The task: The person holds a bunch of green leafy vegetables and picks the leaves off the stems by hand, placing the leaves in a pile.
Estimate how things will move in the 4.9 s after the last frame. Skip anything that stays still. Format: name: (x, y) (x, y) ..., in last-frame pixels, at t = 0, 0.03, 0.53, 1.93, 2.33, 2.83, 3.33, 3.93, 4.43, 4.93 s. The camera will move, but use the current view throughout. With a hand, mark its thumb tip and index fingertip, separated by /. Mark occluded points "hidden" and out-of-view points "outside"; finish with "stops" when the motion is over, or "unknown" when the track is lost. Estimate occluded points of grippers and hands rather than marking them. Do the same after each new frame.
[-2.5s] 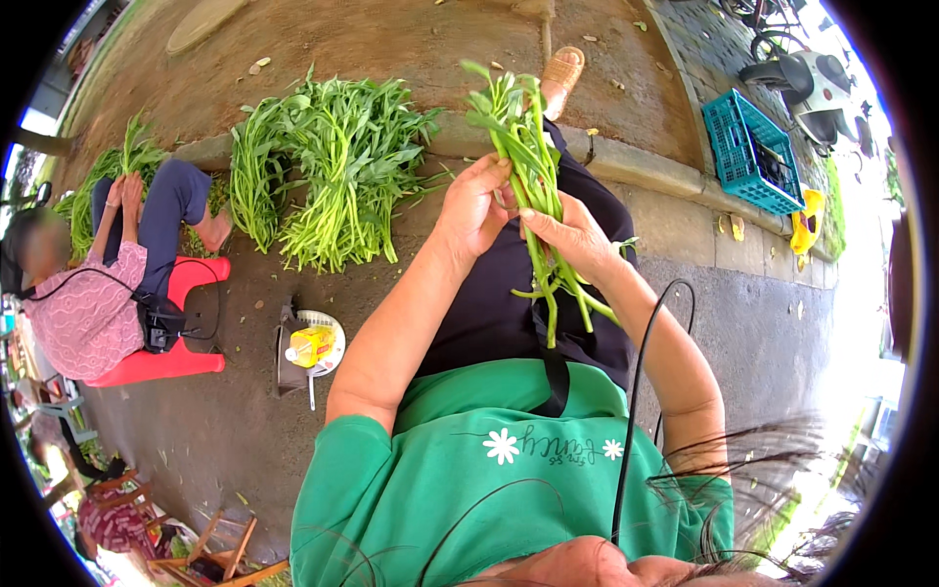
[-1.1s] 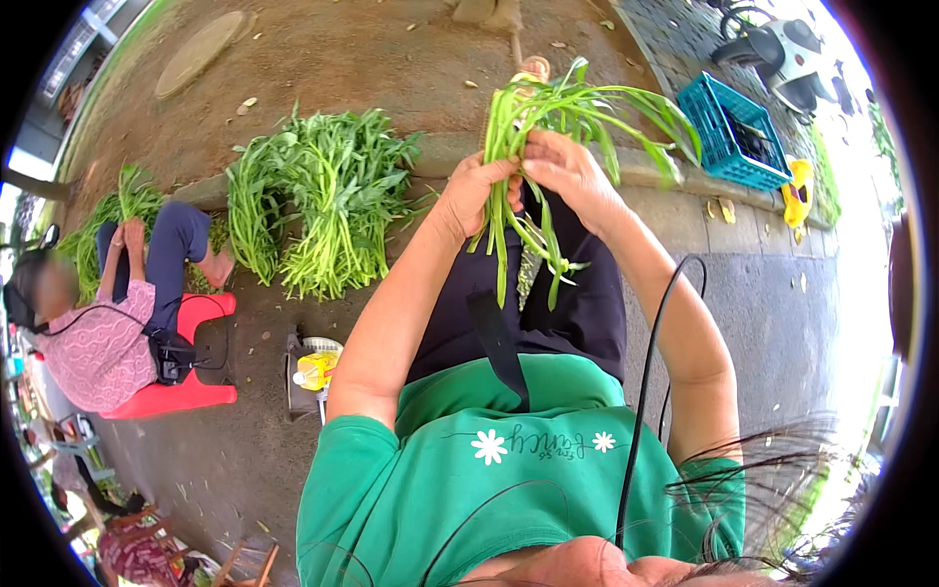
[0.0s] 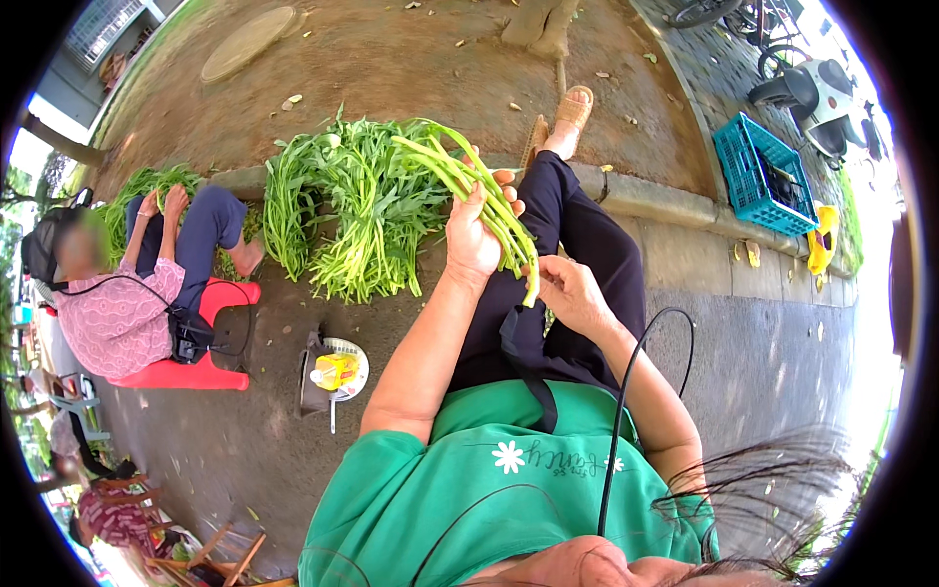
bunch of green leafy stems: (477, 191) (478, 192) (510, 186) (475, 183) (485, 185) (488, 193) (499, 204) (514, 225) stops
left hand: (476, 182)/(473, 153) (479, 183)/(475, 153) (532, 203)/(531, 165) (464, 174)/(473, 145) (476, 176)/(486, 148) (480, 182)/(491, 162) (512, 198)/(502, 180) (533, 224)/(523, 211) stops
right hand: (532, 282)/(528, 273) (531, 281)/(528, 273) (536, 275)/(531, 280) (532, 286)/(531, 274) (532, 281)/(534, 283) (535, 283)/(531, 287) (546, 278)/(540, 271) (546, 260)/(542, 256) stops

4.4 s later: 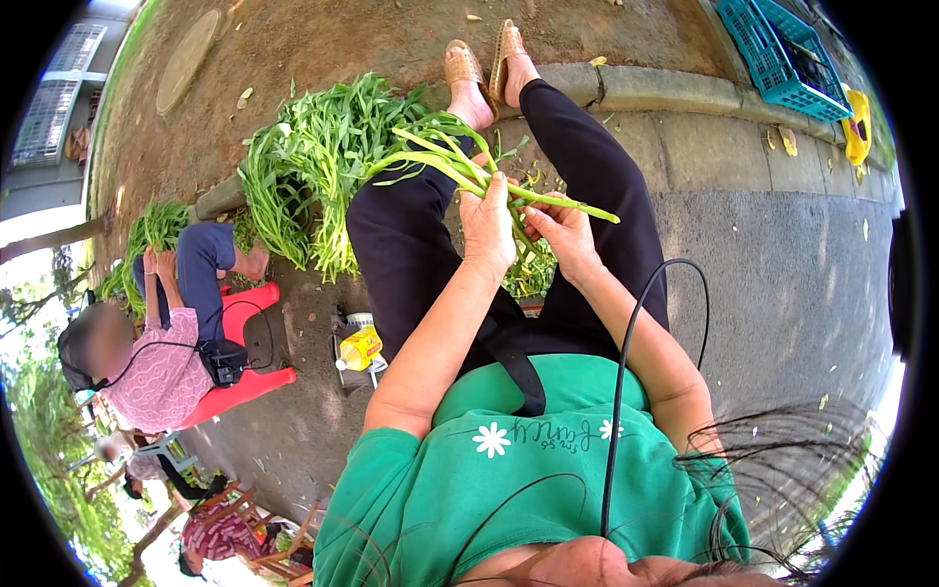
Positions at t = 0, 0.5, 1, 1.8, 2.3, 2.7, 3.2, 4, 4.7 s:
bunch of green leafy stems: (481, 179) (480, 177) (481, 178) (478, 176) (478, 177) (480, 178) (479, 180) (482, 179) (456, 182)
left hand: (500, 174)/(487, 159) (496, 175)/(485, 160) (498, 175)/(486, 160) (495, 173)/(483, 159) (496, 173)/(484, 159) (498, 175)/(485, 160) (499, 176)/(486, 162) (499, 177)/(489, 163) (443, 160)/(445, 138)

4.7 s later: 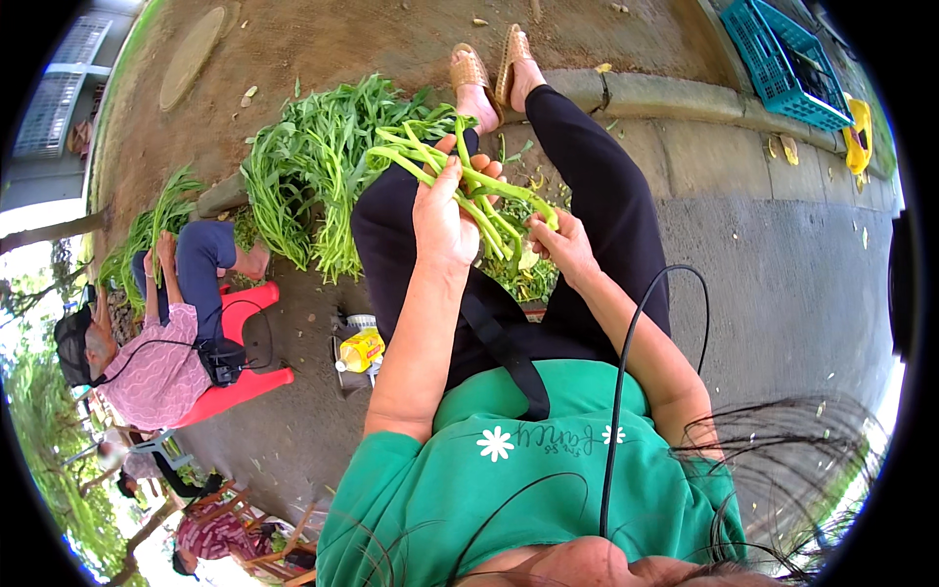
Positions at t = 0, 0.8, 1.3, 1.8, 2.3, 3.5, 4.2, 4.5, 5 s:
bunch of green leafy stems: (462, 185) (414, 188) (428, 181) (447, 190) (443, 201) (466, 200) (469, 198) (465, 195) (453, 198)
left hand: (450, 163)/(453, 141) (396, 180)/(412, 141) (417, 178)/(417, 140) (458, 187)/(467, 171) (451, 188)/(462, 178) (495, 204)/(498, 193) (503, 208)/(506, 198) (499, 206)/(502, 197) (471, 198)/(475, 185)
right hand: (531, 223)/(528, 226) (520, 242)/(524, 246) (535, 231)/(532, 220) (526, 225)/(530, 233) (526, 236)/(532, 230) (525, 233)/(524, 230) (525, 235)/(526, 235) stops

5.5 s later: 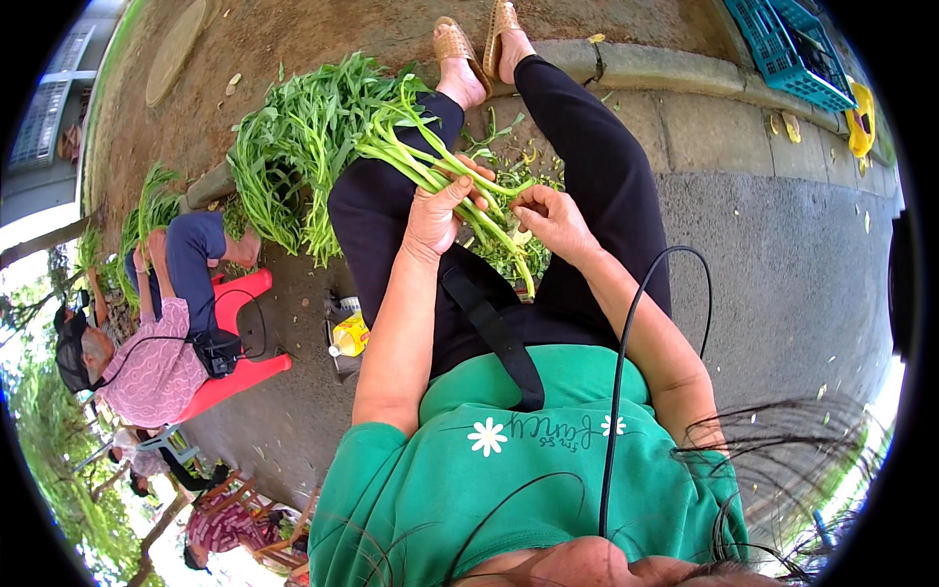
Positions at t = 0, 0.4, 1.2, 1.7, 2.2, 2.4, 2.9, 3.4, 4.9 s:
bunch of green leafy stems: (440, 176) (440, 174) (447, 174) (445, 174) (439, 175) (441, 173) (410, 175) (395, 166) (448, 164)
left hand: (468, 178)/(471, 164) (467, 177)/(469, 163) (483, 180)/(487, 170) (482, 181)/(487, 169) (462, 182)/(464, 166) (459, 182)/(461, 166) (402, 175)/(405, 156) (394, 162)/(395, 147) (485, 179)/(491, 164)
right hand: (517, 212)/(515, 209) (515, 210)/(513, 209) (511, 208)/(513, 209) (514, 211)/(512, 211) (514, 210)/(510, 208) (512, 208)/(508, 210) (518, 209)/(519, 206) (524, 218)/(519, 210) (510, 228)/(511, 232)

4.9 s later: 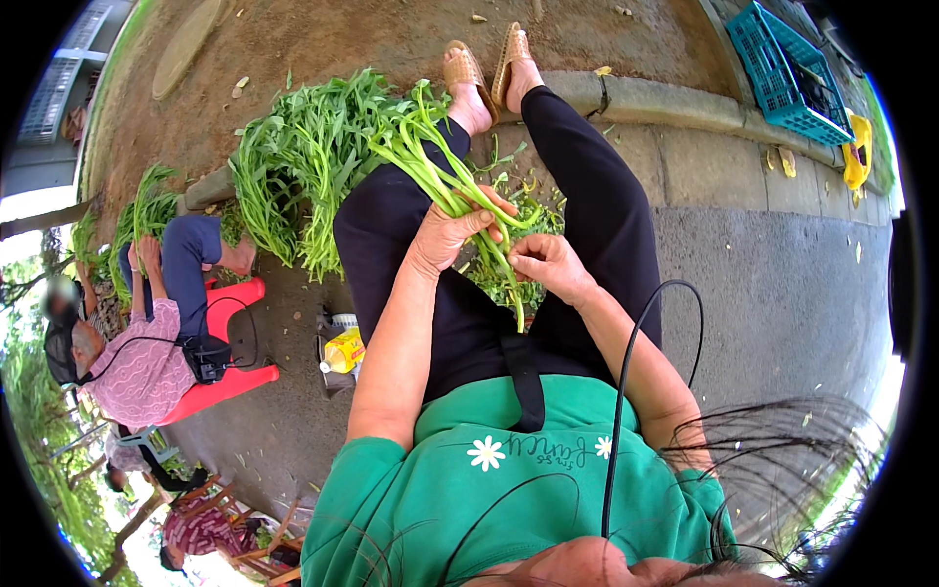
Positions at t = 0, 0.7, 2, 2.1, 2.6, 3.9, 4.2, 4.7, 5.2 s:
left hand: (491, 212)/(497, 198) (478, 211)/(485, 198) (481, 215)/(487, 202) (475, 214)/(480, 200) (446, 209)/(451, 191) (476, 199)/(483, 181) (483, 194)/(491, 178) stops
right hand: (510, 260)/(511, 263) (516, 250)/(513, 255) (511, 254)/(510, 256) (512, 252)/(512, 255) (514, 252)/(511, 247) (503, 250)/(506, 246) (505, 249)/(507, 244) (510, 247)/(515, 247) (516, 243)/(520, 244)

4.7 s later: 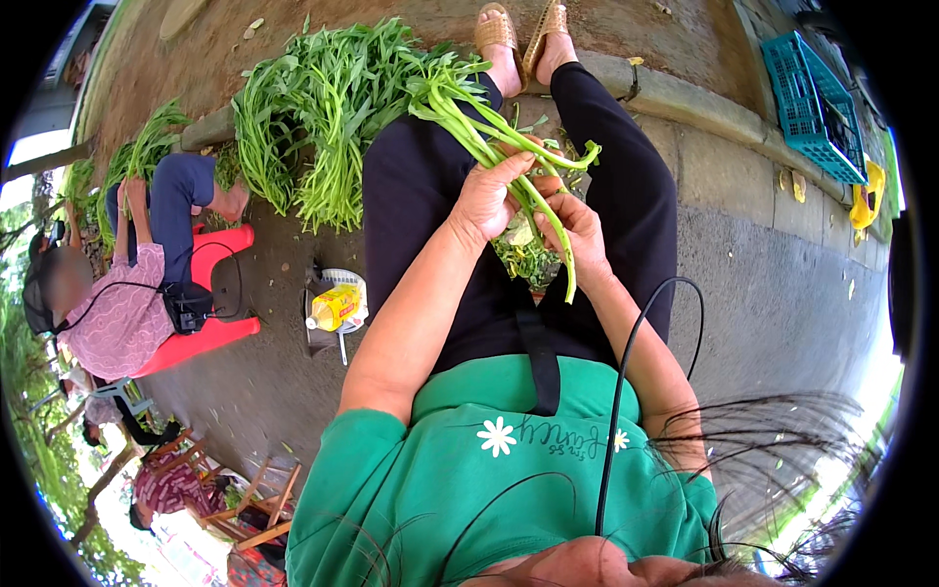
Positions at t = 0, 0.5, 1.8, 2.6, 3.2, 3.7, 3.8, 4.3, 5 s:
bunch of green leafy stems: (491, 147) (492, 147) (482, 158) (480, 160) (489, 172) (491, 178) stops
left hand: (525, 155)/(535, 142) (523, 155)/(533, 141) (495, 156)/(509, 145) (476, 156)/(491, 147) (491, 180)/(504, 166) (497, 185)/(511, 177) (499, 186)/(510, 178) (501, 188)/(515, 179) (507, 192)/(520, 179)
right hand: (534, 215)/(538, 216) (540, 212)/(543, 213) (535, 209)/(538, 210) (540, 214)/(526, 208) (542, 221)/(525, 213) (535, 222)/(520, 207) (535, 220)/(520, 205) (537, 219)/(524, 208) (545, 210)/(547, 214)

